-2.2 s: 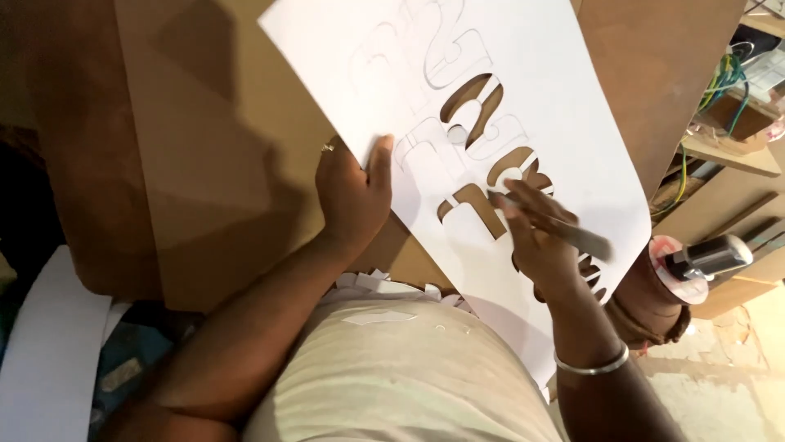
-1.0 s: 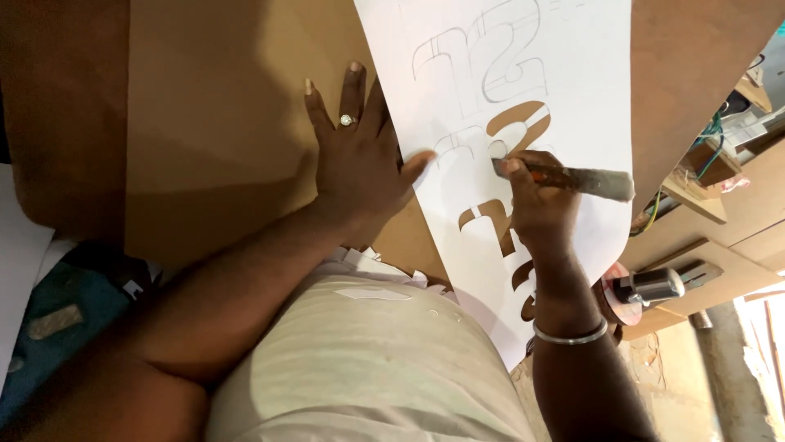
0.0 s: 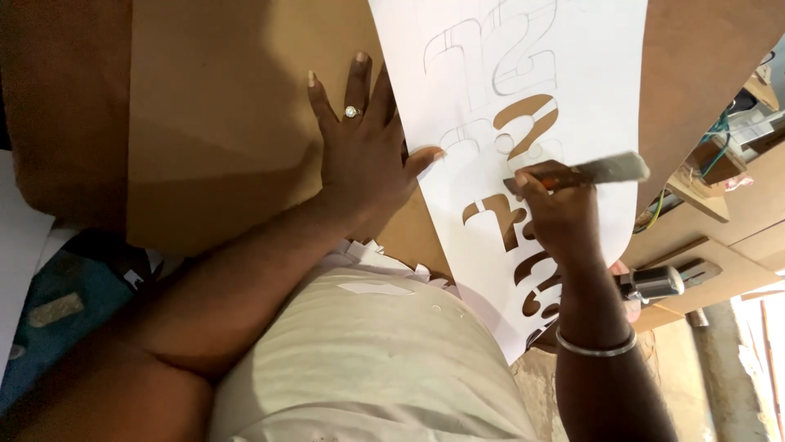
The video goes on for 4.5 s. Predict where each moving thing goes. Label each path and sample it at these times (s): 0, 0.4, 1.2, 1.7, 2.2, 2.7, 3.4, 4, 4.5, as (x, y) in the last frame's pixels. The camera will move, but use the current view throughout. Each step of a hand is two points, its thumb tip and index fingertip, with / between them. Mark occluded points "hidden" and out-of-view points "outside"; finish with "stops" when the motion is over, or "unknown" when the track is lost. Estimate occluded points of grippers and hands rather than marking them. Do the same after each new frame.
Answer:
white paper stencil sheet: (521, 135) (521, 135) (529, 137) (533, 138) (545, 138) stops
flat metal cutting blade with orange marks: (577, 176) (586, 186) (580, 215) (572, 240) (592, 243) (587, 234) (590, 226) (591, 224) (579, 230)
left hand: (438, 154)/(411, 76) (438, 151)/(379, 63) (498, 176)/(511, 161) (500, 177)/(509, 154) (511, 184)/(519, 157) (510, 183)/(518, 157) stops
right hand: (520, 177)/(518, 182) (527, 180)/(524, 178) (526, 190)/(524, 186) (559, 203)/(564, 179) (561, 202)/(556, 199) (552, 197)/(547, 198) (550, 190)/(546, 195) (548, 191)/(546, 193) (538, 195)/(535, 196)

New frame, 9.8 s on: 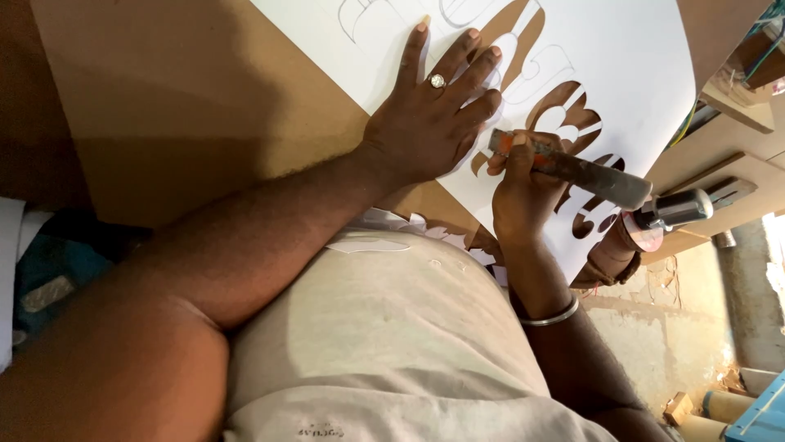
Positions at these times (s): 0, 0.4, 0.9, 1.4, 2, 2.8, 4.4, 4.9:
flat metal cutting blade with orange marks: (572, 168) (568, 170) (568, 171) (565, 173) (564, 175) (559, 179) hidden hidden
left hand: (477, 121)/(483, 94) (477, 121)/(482, 91) (478, 120)/(481, 94) (480, 121)/(482, 92) (481, 120)/(483, 91) (477, 123)/(487, 94) (513, 90)/(522, 53) (511, 97)/(519, 57)

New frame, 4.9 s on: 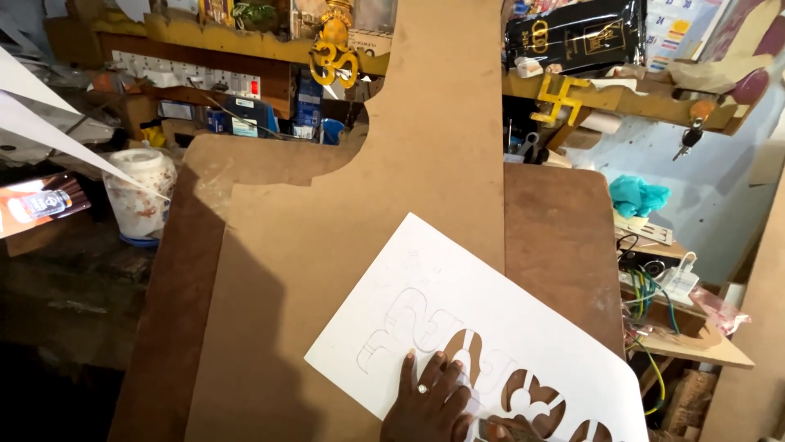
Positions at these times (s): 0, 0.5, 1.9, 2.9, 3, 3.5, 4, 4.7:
left hand: (469, 417)/(460, 390) (473, 425)/(466, 394) outside outside outside outside/(470, 441) outside outside/(448, 418)

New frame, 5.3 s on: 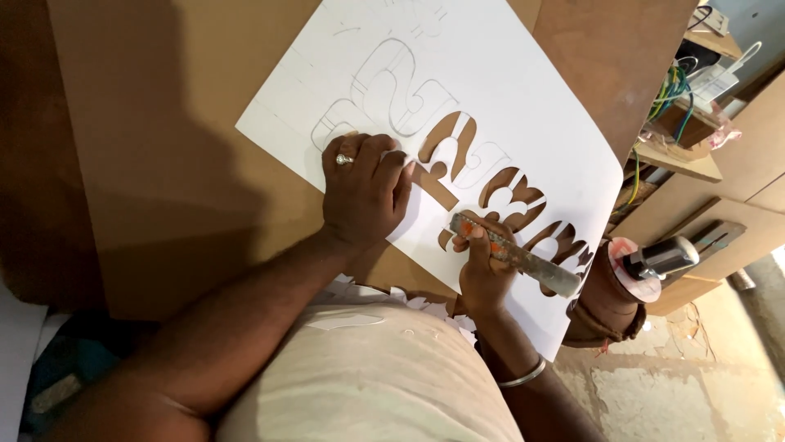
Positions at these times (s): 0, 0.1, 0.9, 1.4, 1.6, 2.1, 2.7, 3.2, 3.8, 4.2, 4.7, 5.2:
white paper stencil sheet: (466, 160) (466, 160) (466, 160) (466, 160) (466, 160) (466, 160) (466, 160) (466, 160) (465, 173) (470, 168) (429, 164) (422, 160)
flat metal cutting blade with orange marks: (515, 254) (515, 254) (512, 257) (514, 258) (512, 256) (510, 256) (512, 257) (510, 259) (496, 284) (496, 294) (495, 292) (452, 266)
small white paper cutout strip: (406, 161) (410, 164) (439, 187) (440, 188) (437, 189) (437, 192) (432, 204) (430, 201) (345, 364) stops
left hand: (408, 169)/(399, 161) (407, 165)/(394, 161) (399, 187)/(397, 175) (404, 182)/(411, 163) (404, 189)/(411, 170) (399, 186)/(405, 169) (404, 193)/(409, 178) (404, 228)/(414, 196) (385, 205)/(385, 175) (383, 211)/(386, 183) (371, 212)/(375, 174) (358, 197)/(372, 185)
right hand: (477, 229)/(470, 222) (476, 228)/(469, 222) (475, 231)/(469, 224) (476, 231)/(470, 225) (473, 231)/(468, 224) (473, 231)/(466, 223) (473, 232)/(468, 225) (475, 235)/(469, 225) (468, 252)/(474, 235) (470, 267)/(481, 240) (462, 256)/(472, 238) (419, 234)/(416, 228)

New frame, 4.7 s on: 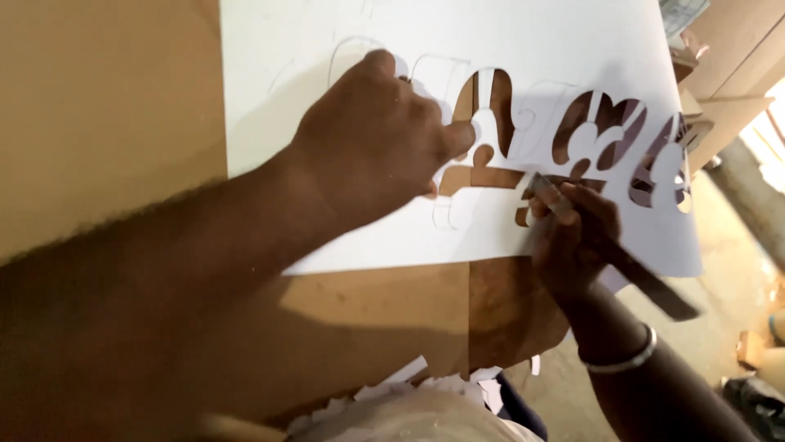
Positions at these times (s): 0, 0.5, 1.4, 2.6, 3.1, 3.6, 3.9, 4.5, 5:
flat metal cutting blade with orange marks: (613, 252) (554, 233) (547, 216) (545, 212) (543, 222) (540, 228) (540, 231) (540, 239) (549, 243)
left hand: (428, 190)/(424, 140) (406, 175)/(419, 154) (406, 165)/(407, 166) (406, 165)/(408, 164) (406, 163)/(408, 168) (403, 159)/(406, 161) (403, 162)/(409, 161) (408, 160)/(408, 160) (407, 153)/(419, 148)
right hand: (557, 218)/(559, 192) (490, 203)/(481, 195) (489, 194)/(474, 195) (487, 192)/(468, 195) (479, 193)/(465, 194) (469, 199)/(462, 194) (467, 204)/(462, 195) (465, 210)/(456, 204) (468, 219)/(461, 210)

